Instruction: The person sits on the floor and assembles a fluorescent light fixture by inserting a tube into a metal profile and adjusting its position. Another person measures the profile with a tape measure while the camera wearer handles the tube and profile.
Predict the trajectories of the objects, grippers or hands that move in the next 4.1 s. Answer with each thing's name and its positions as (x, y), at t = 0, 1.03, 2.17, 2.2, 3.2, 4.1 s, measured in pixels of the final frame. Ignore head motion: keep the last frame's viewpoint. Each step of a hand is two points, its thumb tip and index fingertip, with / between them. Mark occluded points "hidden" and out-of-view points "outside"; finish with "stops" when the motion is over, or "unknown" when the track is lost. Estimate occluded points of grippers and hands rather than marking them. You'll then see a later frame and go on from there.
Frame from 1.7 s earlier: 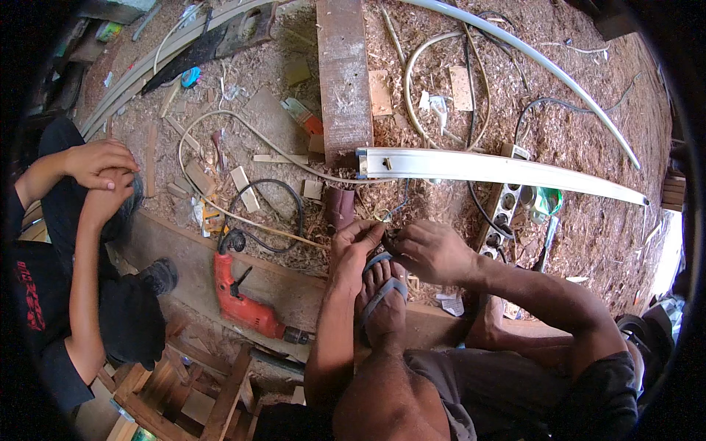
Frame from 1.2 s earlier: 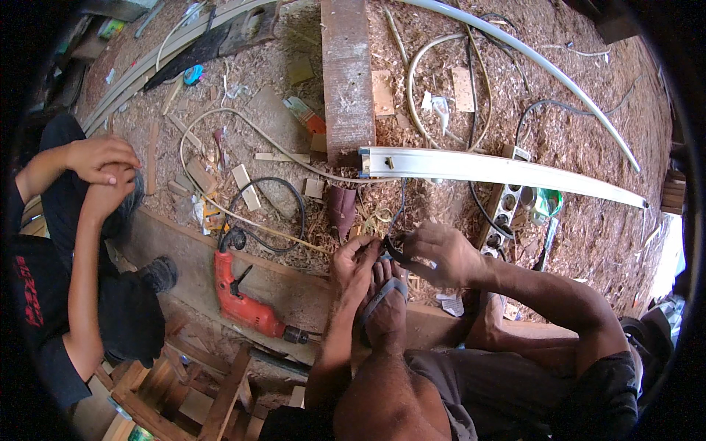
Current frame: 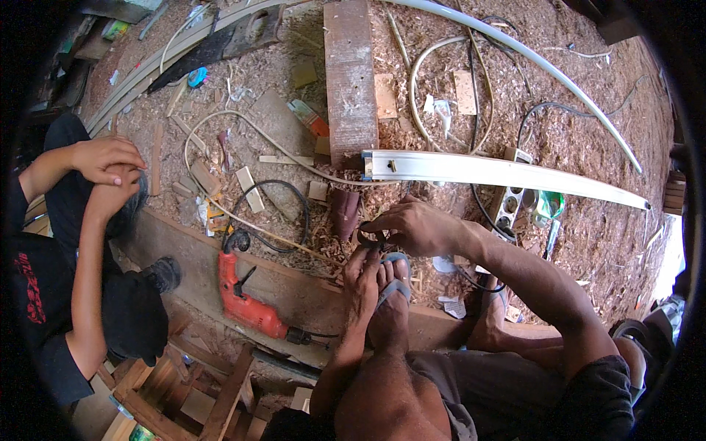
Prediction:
roll of black electrical tape: (373, 235) (358, 227) (348, 225) (344, 224) (407, 216) (394, 235)
left hand: (375, 250)/(381, 253) (372, 243)/(360, 244) (355, 236)/(360, 233) (353, 236)/(357, 234) (398, 219)/(385, 207) (379, 223)/(378, 220)
right hand: (392, 245)/(366, 230) (399, 236)/(394, 224) (386, 234)/(379, 209) (379, 229)/(373, 201) (403, 222)/(402, 217) (393, 244)/(391, 235)

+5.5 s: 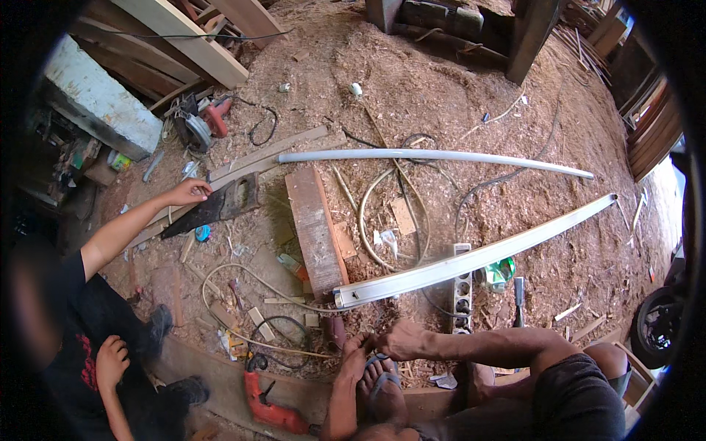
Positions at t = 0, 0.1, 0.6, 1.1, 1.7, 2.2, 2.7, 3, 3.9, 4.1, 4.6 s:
roll of black electrical tape: (374, 342) (374, 342) (379, 349) (376, 372) (394, 315) (414, 249) (411, 252) (409, 251) (364, 363) (358, 370) (346, 385)
black power cord with plug: hidden hidden hidden hidden (408, 341) (414, 343) (415, 342) (414, 342) hidden hidden (424, 344)
left hand: (373, 337)/(377, 336) (375, 337)/(377, 337) (377, 339)/(380, 334) (378, 333)/(380, 330) (367, 329)/(373, 320) (378, 334)/(374, 326) (368, 332)/(372, 329) (375, 328)/(379, 326) (367, 368)/(350, 347) (332, 390)/(329, 382) (369, 378)/(362, 371)
right hand: (386, 347)/(386, 343) (385, 349)/(387, 344) (378, 347)/(374, 342) (381, 371)/(370, 366) (404, 310)/(396, 300) (423, 241)/(430, 242) (419, 243)/(425, 243) (416, 243)/(422, 242) (382, 361)/(367, 350) (393, 367)/(377, 359) (510, 253)/(510, 246)

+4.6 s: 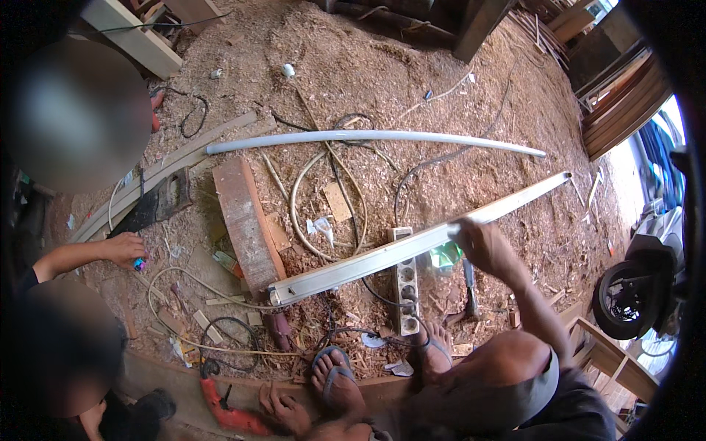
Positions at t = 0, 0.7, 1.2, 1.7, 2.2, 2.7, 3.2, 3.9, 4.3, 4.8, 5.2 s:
white metal light fixture profile: (430, 238) (430, 238) (430, 238) (430, 238) (430, 238) (426, 237) (419, 198) (408, 187) stops
roll of black electrical tape: (299, 380) (286, 403) (286, 403) (286, 403) (286, 403) (286, 403) (286, 403) (286, 403) hidden hidden hidden
left hand: (321, 370)/(314, 363) (327, 365)/(323, 357) (328, 366)/(326, 358) (345, 364)/(346, 356) (347, 369)/(353, 370) (292, 360)/(294, 355) (290, 360)/(291, 356) (323, 340)/(315, 332) (301, 372)/(298, 366) (305, 273)/(302, 268) (346, 255)/(345, 253)
right hand: (453, 235)/(453, 227) (412, 304)/(409, 297) (414, 291)/(411, 283) (422, 302)/(417, 282) (550, 438)/outside (429, 254)/(414, 226) (420, 211)/(412, 190) (397, 199)/(387, 175) (415, 244)/(410, 229) (467, 257)/(466, 248) (446, 289)/(446, 274)

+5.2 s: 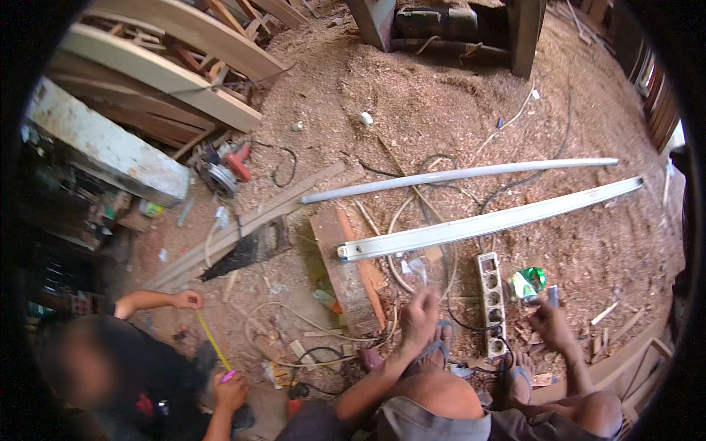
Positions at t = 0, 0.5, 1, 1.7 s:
left hand: (437, 293)/(436, 290) (463, 340)/(455, 336) (432, 295)/(431, 292) (400, 199)/(397, 181)
right hand: (528, 320)/(529, 305) (522, 345)/(520, 336) (544, 160)/(538, 154) (547, 169)/(541, 161)

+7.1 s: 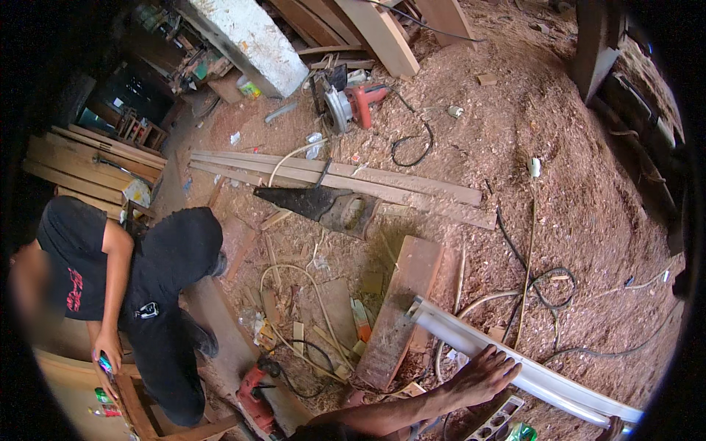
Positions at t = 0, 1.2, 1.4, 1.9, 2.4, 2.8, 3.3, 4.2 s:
white metal light fixture profile: (529, 381) (529, 381) (529, 381) (529, 381) (529, 381) (593, 390) (553, 380) (553, 414)
fluorescent tube: (529, 372) (603, 399) (603, 399) (603, 398) (604, 399) (596, 385) (556, 374) (557, 407)
left hand: (500, 383)/(519, 362) (493, 366)/(503, 347) (495, 367)/(505, 349) (496, 370)/(506, 349) (495, 363)/(505, 345) (490, 359)/(509, 332) (511, 358)/(541, 344) (371, 378)/(388, 350)
right hand: (609, 430)/(615, 418) (603, 408)/(606, 404) (607, 402)/(610, 397) (606, 399)/(610, 391) (604, 405)/(614, 389) (591, 421)/(596, 416) (609, 410)/(610, 401) (584, 411)/(581, 405)

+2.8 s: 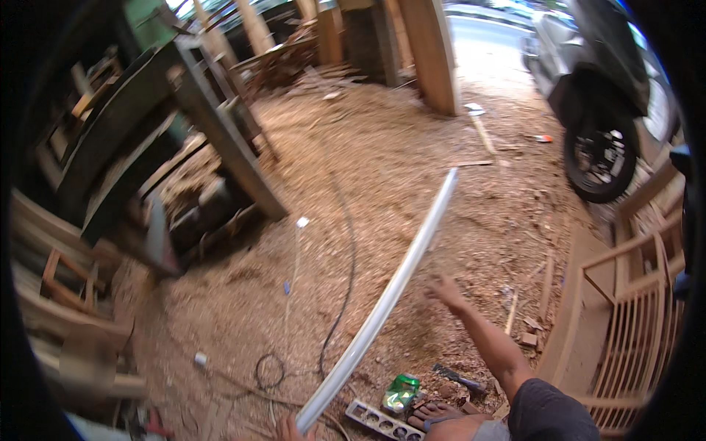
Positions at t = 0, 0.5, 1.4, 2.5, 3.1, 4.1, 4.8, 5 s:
white metal light fixture profile: (386, 306) (349, 370) (382, 365) outside (361, 424) (321, 412) (390, 359) (390, 356)
fluorescent tube: (382, 304) (345, 368) (376, 362) outside (357, 421) (314, 407) (402, 312) (401, 310)
left hand: (314, 426)/(294, 412) (323, 407)/(313, 385) outside outside outside (264, 437)/(254, 419) (409, 314)/(400, 299) (409, 315)/(403, 297)
right hand: (430, 285)/(431, 275) (443, 240)/(436, 241) (398, 319)/(398, 318) (413, 311)/(409, 314) (385, 402)/(387, 400) (493, 300)/(499, 292) (513, 298)/(517, 289) (512, 298)/(517, 289)

